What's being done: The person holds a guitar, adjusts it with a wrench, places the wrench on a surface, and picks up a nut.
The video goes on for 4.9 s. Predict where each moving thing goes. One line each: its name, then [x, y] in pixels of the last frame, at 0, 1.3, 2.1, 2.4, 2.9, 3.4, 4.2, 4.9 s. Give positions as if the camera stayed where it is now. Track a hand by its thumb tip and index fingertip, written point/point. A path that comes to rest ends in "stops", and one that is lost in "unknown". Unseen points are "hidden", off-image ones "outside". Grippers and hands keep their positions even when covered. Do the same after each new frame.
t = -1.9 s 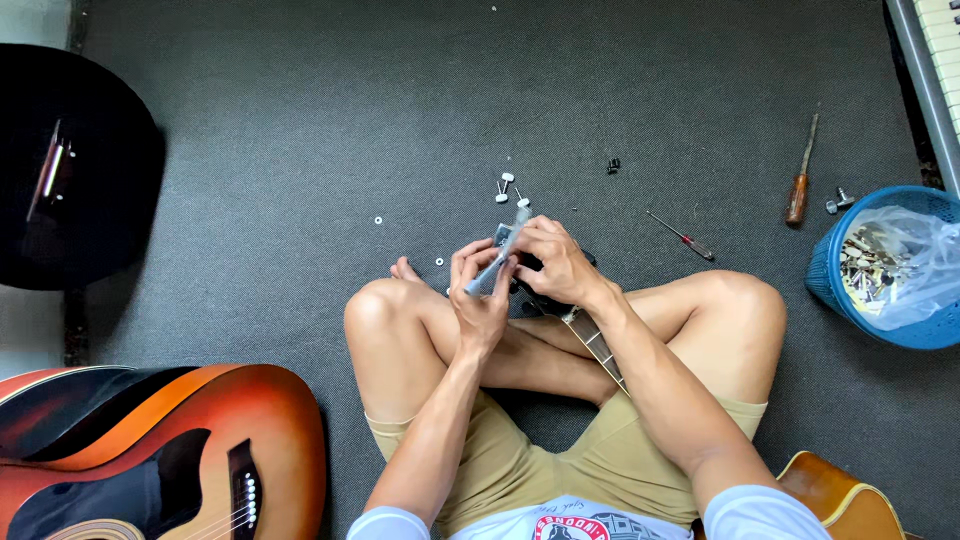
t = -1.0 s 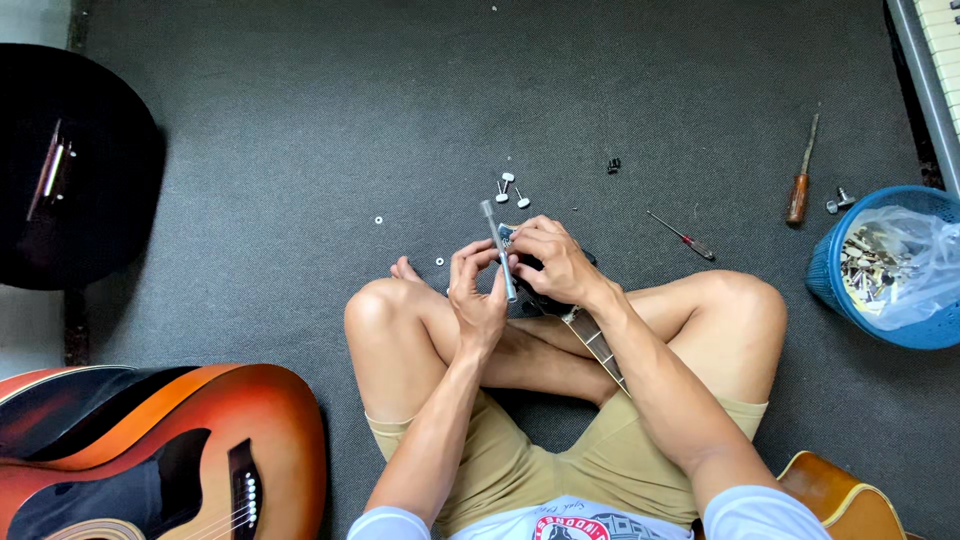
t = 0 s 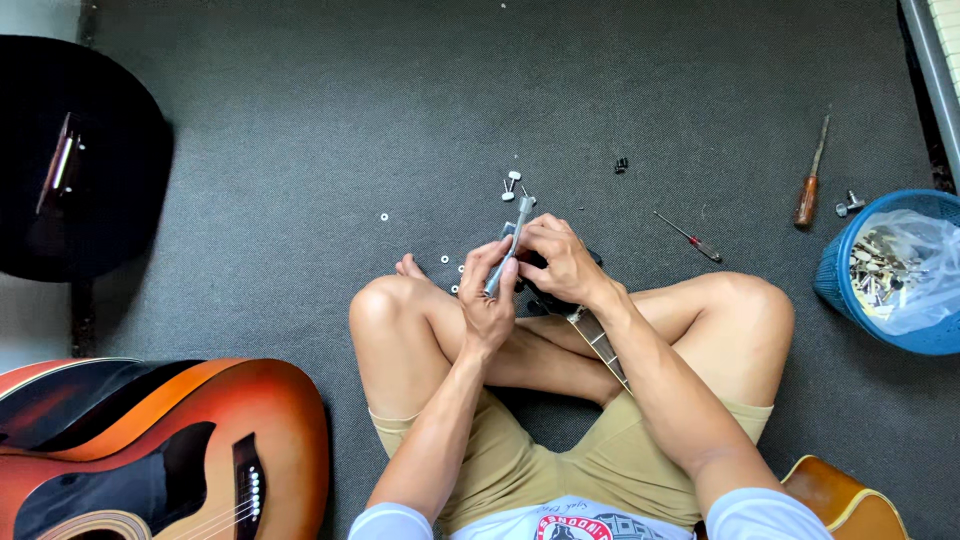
silver Y-shaped socket wrench: [511, 249] [511, 249] [510, 249] [510, 249] [510, 249] [509, 250] [508, 254] [590, 211]
left hand: [509, 260]/[507, 239] [500, 245]/[518, 242] [498, 239]/[522, 246] [497, 238]/[523, 250] [497, 235]/[524, 254] [501, 230]/[524, 258] [506, 228]/[522, 266] [509, 260]/[499, 240]
right hand: [508, 263]/[516, 258] [511, 267]/[514, 255] [506, 265]/[517, 256] [506, 265]/[522, 257] [504, 264]/[527, 259] [505, 265]/[528, 259] [508, 270]/[529, 264] [565, 208]/[561, 204]

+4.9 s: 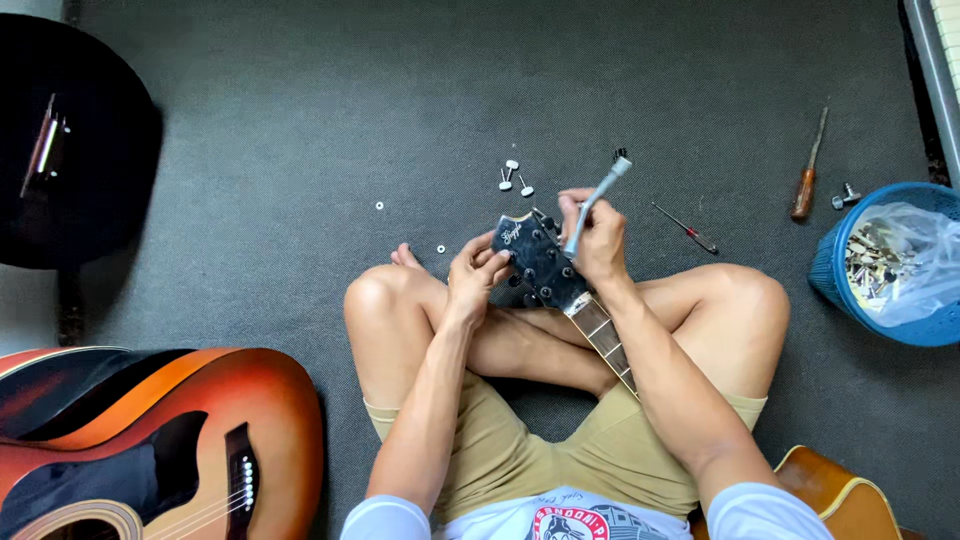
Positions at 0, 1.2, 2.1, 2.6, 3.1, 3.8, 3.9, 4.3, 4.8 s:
silver Y-shaped socket wrench: [590, 204] [521, 237] [507, 247] [517, 252] [516, 249] [517, 251] [517, 250] [512, 250] [509, 244]
acoustic guitar with black headstock: [605, 339] [637, 366] [635, 367] [641, 365] [638, 367] [636, 368] [636, 368] [639, 368] [644, 369]
left hand: [507, 253]/[496, 233] [517, 251]/[522, 238] [510, 255]/[518, 243] [526, 256]/[524, 247] [520, 256]/[519, 247] [521, 256]/[520, 245] [519, 256]/[517, 245] stops
right hand: [564, 201]/[560, 197] [510, 238]/[523, 241] [506, 249]/[498, 240] [515, 252]/[498, 250] [507, 250]/[512, 247] [510, 248]/[518, 248] [513, 245]/[520, 248] [524, 249]/[518, 250] [525, 253]/[516, 246]

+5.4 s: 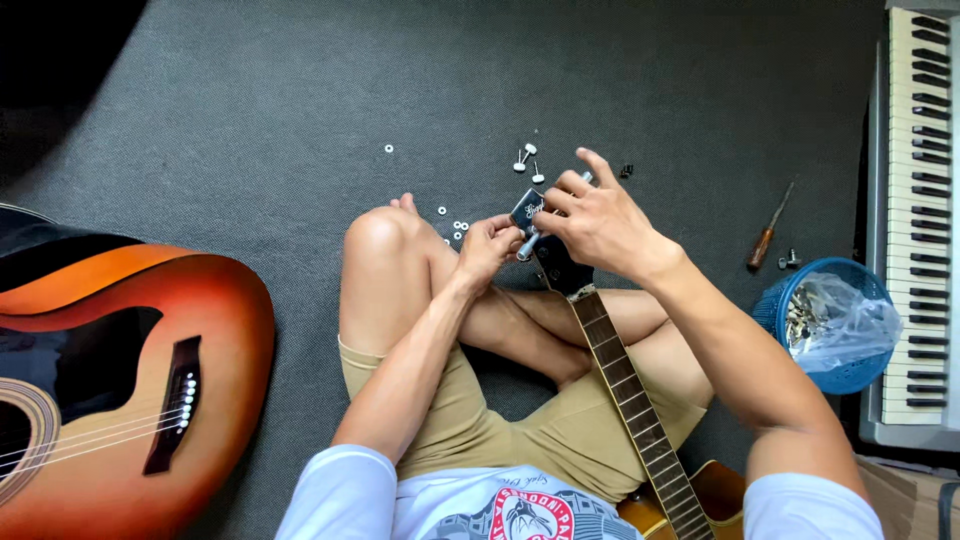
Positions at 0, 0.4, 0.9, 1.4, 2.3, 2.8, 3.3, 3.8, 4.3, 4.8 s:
silver Y-shaped socket wrench: [549, 219] [537, 222] [543, 215] [543, 218] [545, 221] [546, 221] [545, 222] [543, 223] [539, 209] [596, 197]
right hand: [539, 225]/[548, 222] [536, 226]/[527, 216] [539, 224]/[531, 214] [537, 224]/[541, 216] [535, 224]/[549, 219] [539, 228]/[532, 210] [537, 226]/[546, 220] [539, 222]/[545, 221] [556, 222]/[549, 218] [596, 199]/[604, 199]

